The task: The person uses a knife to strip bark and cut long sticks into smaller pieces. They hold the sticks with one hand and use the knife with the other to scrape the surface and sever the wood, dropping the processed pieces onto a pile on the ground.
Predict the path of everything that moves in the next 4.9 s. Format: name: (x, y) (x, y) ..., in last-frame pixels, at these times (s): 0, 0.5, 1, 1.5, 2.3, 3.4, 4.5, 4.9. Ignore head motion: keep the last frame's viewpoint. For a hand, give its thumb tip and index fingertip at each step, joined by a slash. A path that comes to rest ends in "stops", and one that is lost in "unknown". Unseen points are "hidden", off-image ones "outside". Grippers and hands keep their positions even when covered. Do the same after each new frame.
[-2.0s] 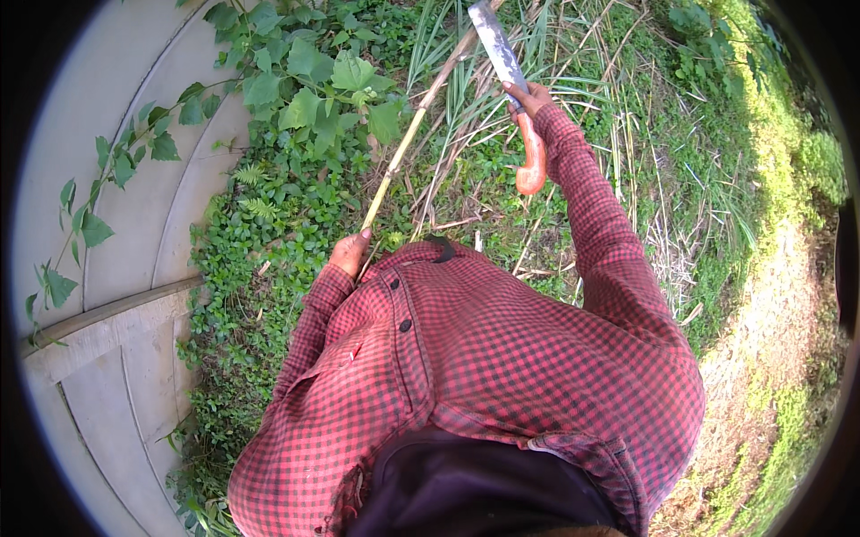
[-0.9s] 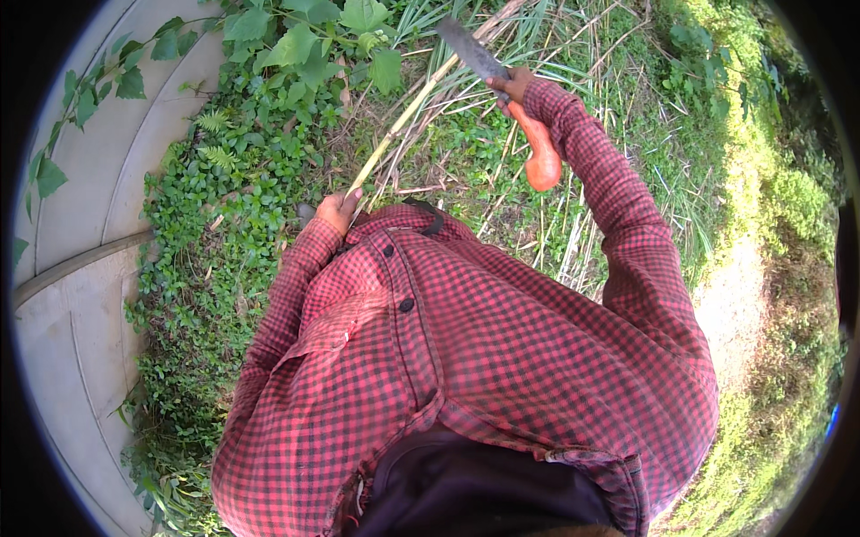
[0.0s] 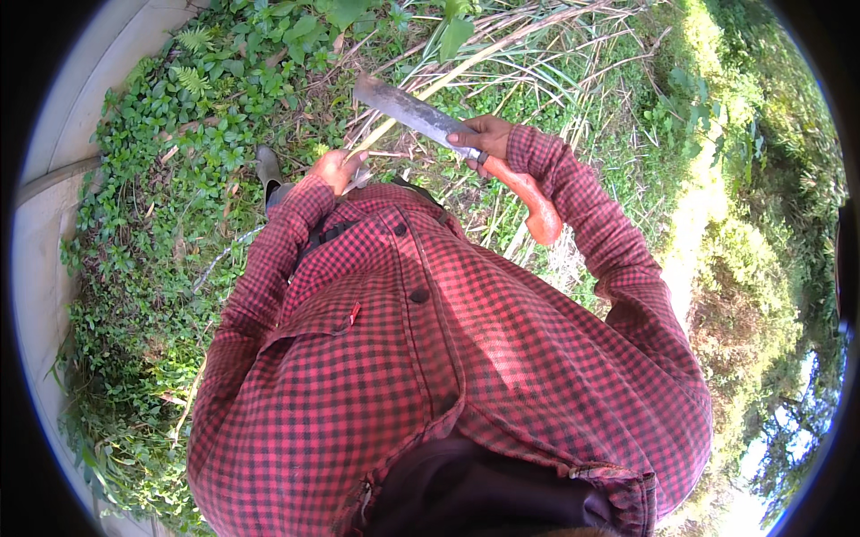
machete with orange handle: (464, 142) (529, 30) outside outside outside (476, 13) (395, 102) (390, 132)
long cane stalk with dry leaves: (383, 129) (472, 53) (548, 4) (588, 21) (566, 4) (353, 72) (362, 81) (319, 104)
left hand: (365, 153)/(359, 161) (458, 78)/(453, 73) (517, 35)/(510, 42) (545, 48)/(542, 67) (519, 38)/(509, 61) (253, 216)/(249, 241) outside outside
right hand: (457, 137)/(459, 144) (509, 69)/(531, 52) (554, 19)/(565, 11) (559, 17)/(574, 11) outside (460, 5)/(456, 3) (369, 102)/(370, 94) (385, 129)/(380, 134)

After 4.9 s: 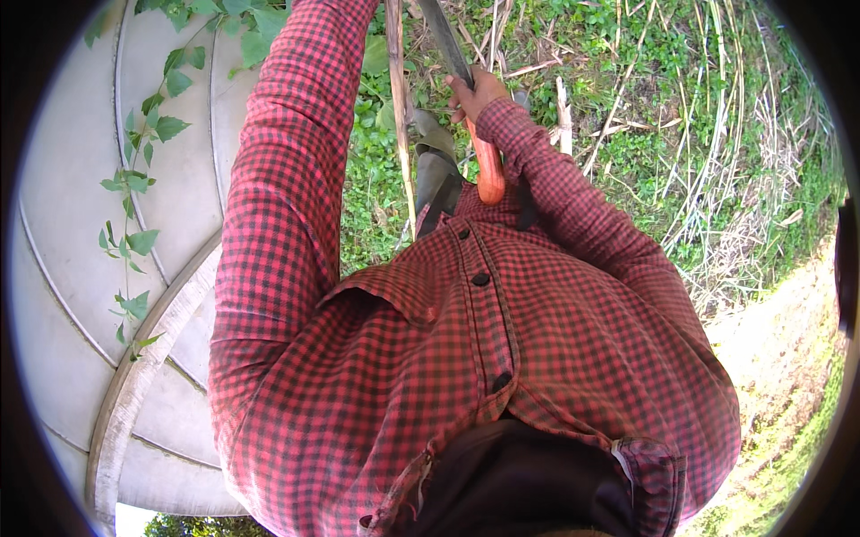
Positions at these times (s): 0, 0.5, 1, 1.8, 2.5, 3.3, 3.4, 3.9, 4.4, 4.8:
machete with orange handle: (462, 78) (431, 126) (431, 122) (433, 77) (431, 69) outside outside outside outside outside
long cane stalk with dry leaves: (398, 81) (394, 91) (388, 90) (392, 91) (392, 74) (433, 43) (435, 38) (438, 8) (444, 21) (445, 96)
left hand: outside outside outside outside outside (437, 57)/(447, 70) (431, 55)/(445, 68) (427, 63)/(435, 71) (431, 57)/(442, 64) (375, 160)/(354, 156)
right hand: (451, 81)/(458, 84) (428, 125)/(435, 133) (428, 152)/(436, 146) (429, 114)/(434, 105) (419, 102)/(431, 97) (430, 21)/(433, 10) (432, 18)/(433, 11) (438, 13)/(445, 8) (438, 10)/(453, 5) outside

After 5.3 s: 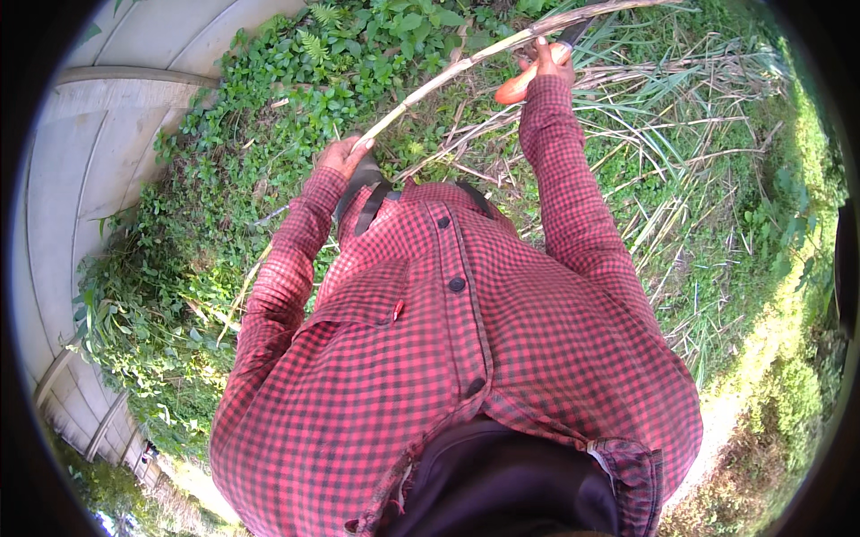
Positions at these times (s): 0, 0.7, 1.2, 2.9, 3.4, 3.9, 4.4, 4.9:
machete with orange handle: (567, 40) (590, 119) (581, 93) outside (169, 167) (216, 284) (213, 361) (217, 467)
long cane stalk with dry leaves: (410, 101) (457, 98) (460, 137) hidden hidden hidden (376, 371) (294, 484)
left hand: (370, 142)/(363, 150) (432, 111)/(431, 131) (448, 132)/(453, 144) unknown
right hand: (535, 45)/(547, 47) (579, 154)/(597, 124) (596, 120)/(581, 89) (306, 5)/outside (201, 140)/(174, 139) (212, 251)/(213, 271) (213, 344)/(222, 363) (225, 455)/(225, 464)

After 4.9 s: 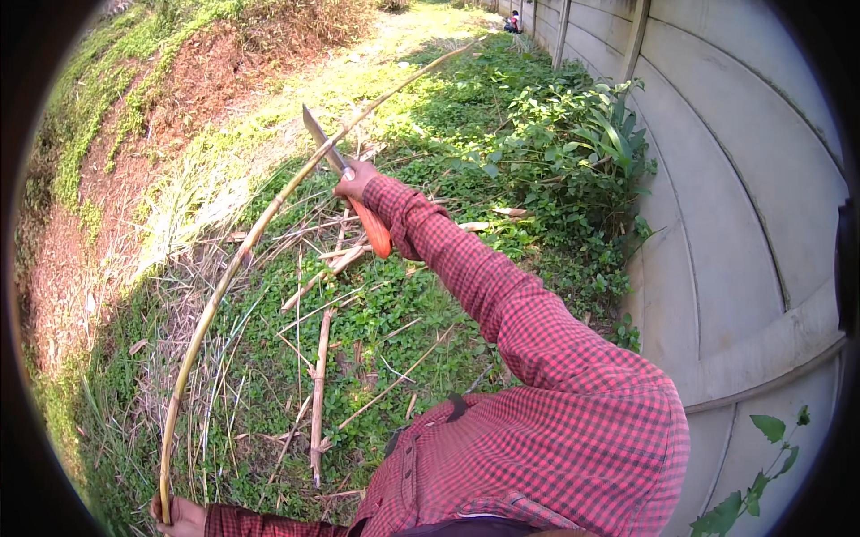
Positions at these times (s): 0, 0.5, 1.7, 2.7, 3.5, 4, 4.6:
machete with orange handle: (341, 168) (405, 306) (397, 295) (405, 283) (380, 338) (403, 314) (327, 363)
long cane stalk with dry leaves: (235, 266) (240, 339) (290, 365) (305, 389) (289, 428) (285, 423) (321, 481)
left hand: (151, 451)/(155, 435) (211, 387)/(215, 374) (236, 393)/(242, 396) (240, 445)/(244, 439) (256, 429)/(263, 424) (257, 418)/(261, 412) (276, 536)/(276, 523)
right hand: (334, 196)/(338, 174) (403, 320)/(401, 308) (419, 308)/(418, 301) (428, 291)/(425, 283) (401, 342)/(401, 335) (419, 322)/(421, 311) (335, 387)/(336, 374)

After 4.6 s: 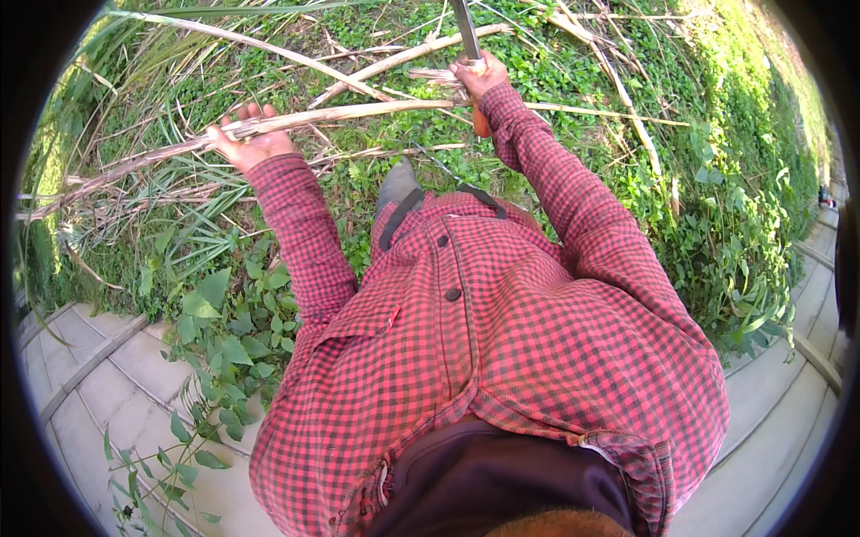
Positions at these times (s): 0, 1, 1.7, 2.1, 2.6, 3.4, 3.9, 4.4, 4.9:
machete with orange handle: (472, 48) (586, 122) (559, 110) (506, 113) (493, 143) (469, 117) (629, 172) (404, 132) (402, 132)
long cane stalk with dry leaves: (322, 115) (346, 78) (419, 66) (362, 66) (286, 84) (267, 107) (296, 108) (289, 78) (303, 84)
left hand: (215, 126)/(233, 112) (147, 142)/(187, 114) (141, 135)/(179, 108) (158, 110)/(193, 83) (148, 113)/(176, 85) (113, 153)/(130, 133) (124, 154)/(142, 138) (130, 115)/(151, 100) (127, 116)/(146, 103)
right hand: (449, 69)/(463, 64) (590, 149)/(597, 147) (566, 144)/(571, 139) (512, 148)/(521, 143) (497, 172)/(510, 163) (475, 146)/(488, 138) (608, 183)/(618, 185) (426, 177)/(438, 169) (440, 172)/(452, 161)

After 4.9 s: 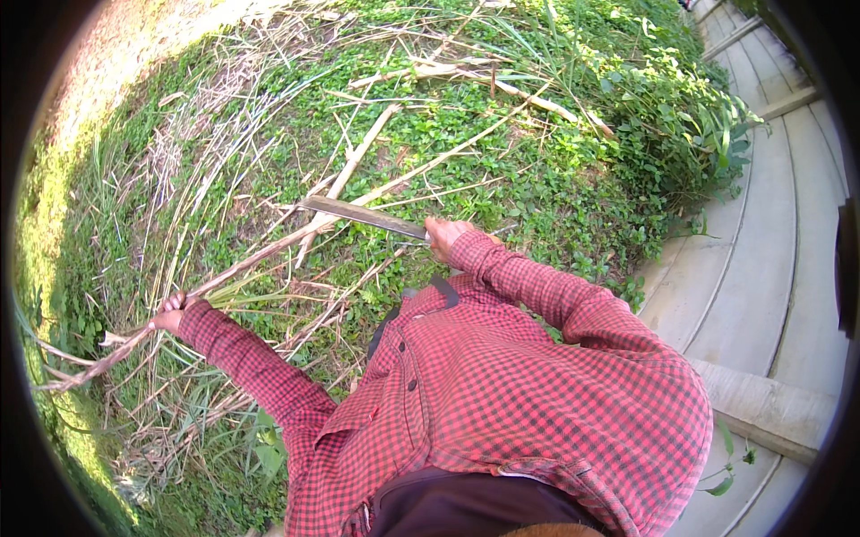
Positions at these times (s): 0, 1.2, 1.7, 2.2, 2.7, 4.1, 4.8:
machete with orange handle: (395, 226) (398, 195) (312, 244) (316, 231) (365, 185) (435, 140) (393, 180)
long cane stalk with dry leaves: (293, 238) (244, 263) (227, 276) (219, 292) (241, 270) (245, 264) (265, 222)
left hand: (147, 331)/(162, 311) (163, 341)/(172, 311) (164, 382)/(177, 349) (169, 376)/(187, 342) (158, 410)/(170, 374) (157, 432)/(157, 409) (132, 400)/(138, 381)
right hand: (443, 234)/(445, 220) (421, 223)/(427, 208) (355, 255)/(350, 239) (368, 233)/(366, 219) (403, 196)/(406, 183) (454, 153)/(459, 147) (424, 190)/(425, 184)

